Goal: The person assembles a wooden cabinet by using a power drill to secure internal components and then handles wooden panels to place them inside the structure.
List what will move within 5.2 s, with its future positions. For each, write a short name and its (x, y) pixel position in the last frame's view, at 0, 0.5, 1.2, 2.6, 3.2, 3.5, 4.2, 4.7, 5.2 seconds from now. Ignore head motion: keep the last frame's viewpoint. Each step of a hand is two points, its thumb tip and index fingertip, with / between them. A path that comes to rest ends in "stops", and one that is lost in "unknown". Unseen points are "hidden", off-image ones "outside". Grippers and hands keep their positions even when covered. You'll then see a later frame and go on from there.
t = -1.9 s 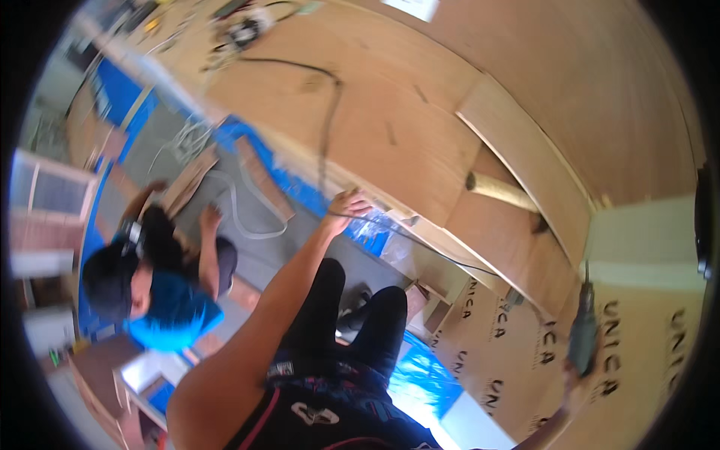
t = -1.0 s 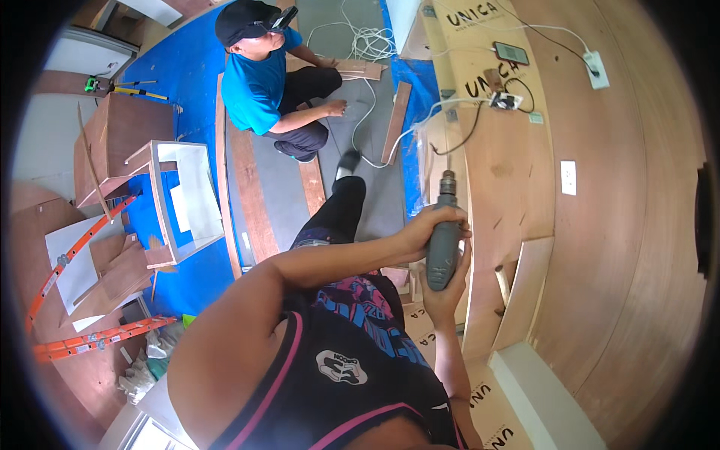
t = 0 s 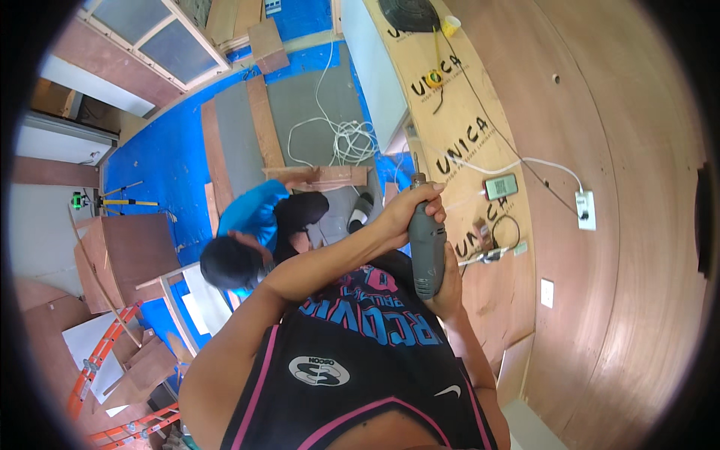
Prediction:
grey corded power drill: (426, 242) (435, 176) (371, 84) (369, 206) (398, 224) (428, 224) (463, 198) (462, 193) (451, 212)
white phone charging cable: (433, 152) (433, 152) (433, 152) (409, 163) stops
left hand: (441, 182)/(431, 203) (456, 121)/(444, 137) (400, 54)/(390, 60) (411, 174)/(415, 179) (410, 119)/(421, 115) (421, 121)/(439, 115) (427, 100)/(442, 100) (426, 98)/(442, 96) (424, 104)/(443, 101)
right hand: (421, 274)/(450, 243) (419, 219)/(454, 185) (351, 125)/(387, 91) (349, 205)/(367, 215) (381, 226)/(394, 234) (415, 229)/(427, 230) (457, 205)/(470, 202) (453, 192)/(462, 192) (444, 207)/(450, 210)

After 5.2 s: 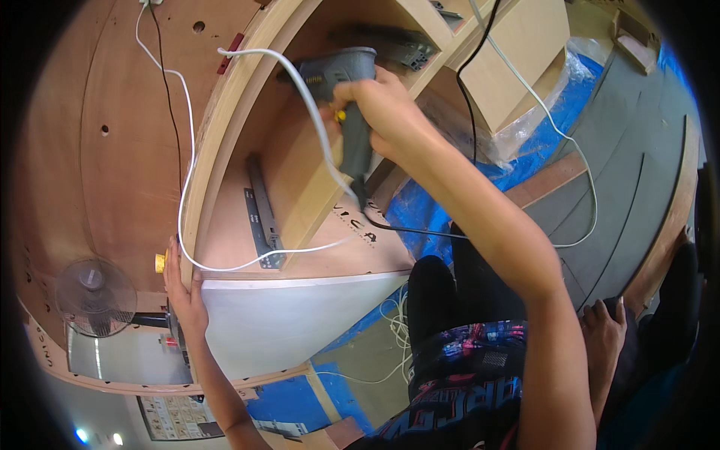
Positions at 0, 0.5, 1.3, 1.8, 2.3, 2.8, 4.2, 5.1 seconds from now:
grey corded power drill: (335, 79) (305, 58) (301, 37) (302, 35) (304, 26) stops
left hand: (199, 269)/(175, 243) (194, 273)/(166, 240) (187, 281)/(171, 253) (186, 281)/(172, 254) (195, 275)/(171, 253) (195, 281)/(173, 260) (191, 278)/(172, 259) (189, 277)/(169, 256)
right hand: (334, 101)/(338, 87) (305, 44)/(301, 45) (295, 48)/(303, 42) (296, 48)/(319, 37) (291, 37)/(299, 26) (297, 29)/(298, 21) (305, 27)/(325, 20) (309, 31)/(331, 19)

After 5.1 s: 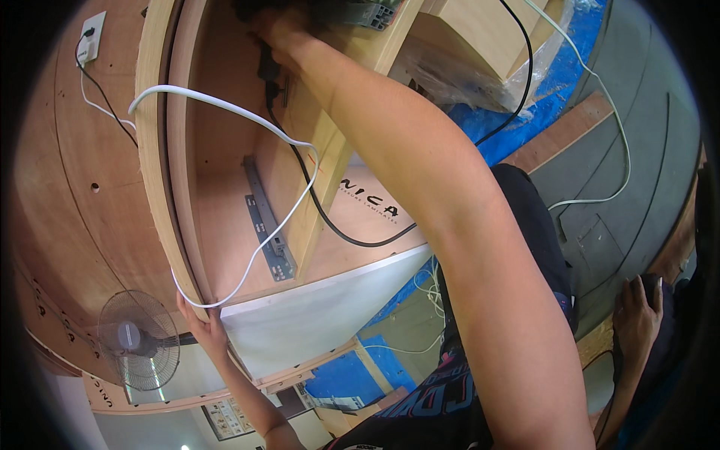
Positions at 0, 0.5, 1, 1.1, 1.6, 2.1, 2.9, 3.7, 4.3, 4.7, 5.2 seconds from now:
right hand: (256, 17)/outside (256, 18)/outside (258, 20)/(279, 2) (254, 14)/outside (257, 16)/outside (256, 15)/outside (258, 20)/outside (257, 20)/(280, 2) (241, 19)/outside (247, 19)/(259, 3) (247, 20)/(254, 10)

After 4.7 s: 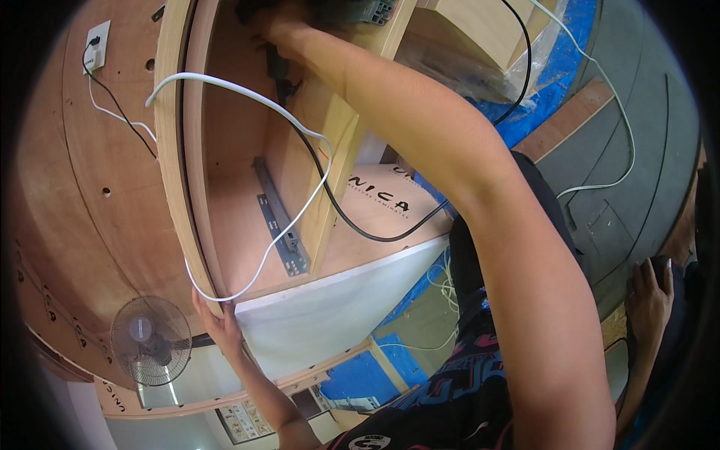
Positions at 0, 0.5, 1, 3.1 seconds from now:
grey corded power drill: (259, 11) (257, 16) hidden (238, 157)
left hand: (227, 298)/(203, 284) (227, 299)/(206, 284) (227, 298)/(202, 284) (237, 305)/(224, 311)
right hand: (252, 23)/(262, 7) (252, 25)/(258, 15) (275, 24)/(276, 23) (250, 141)/(219, 164)

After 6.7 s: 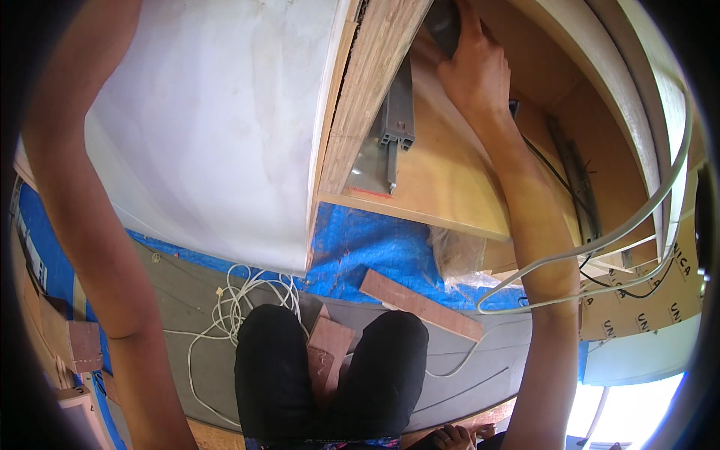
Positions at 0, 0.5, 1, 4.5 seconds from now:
right hand: (459, 55)/outside (462, 54)/outside (454, 59)/(461, 13) (451, 58)/(467, 17)

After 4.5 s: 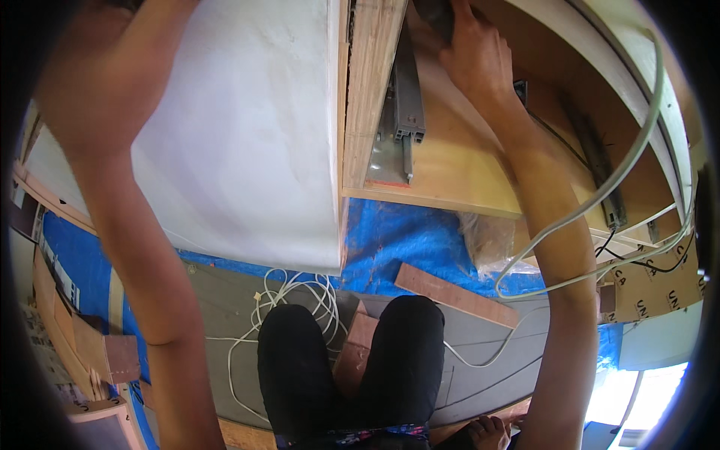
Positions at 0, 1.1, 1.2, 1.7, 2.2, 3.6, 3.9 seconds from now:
grey corded power drill: (436, 17) (477, 99) (474, 97) (466, 93) stops
right hand: (451, 49)/(459, 7) (499, 135)/(487, 79) (497, 133)/(484, 78) (485, 119)/(461, 77) (485, 114)/(474, 74) (491, 125)/(475, 69) (471, 138)/(463, 66)

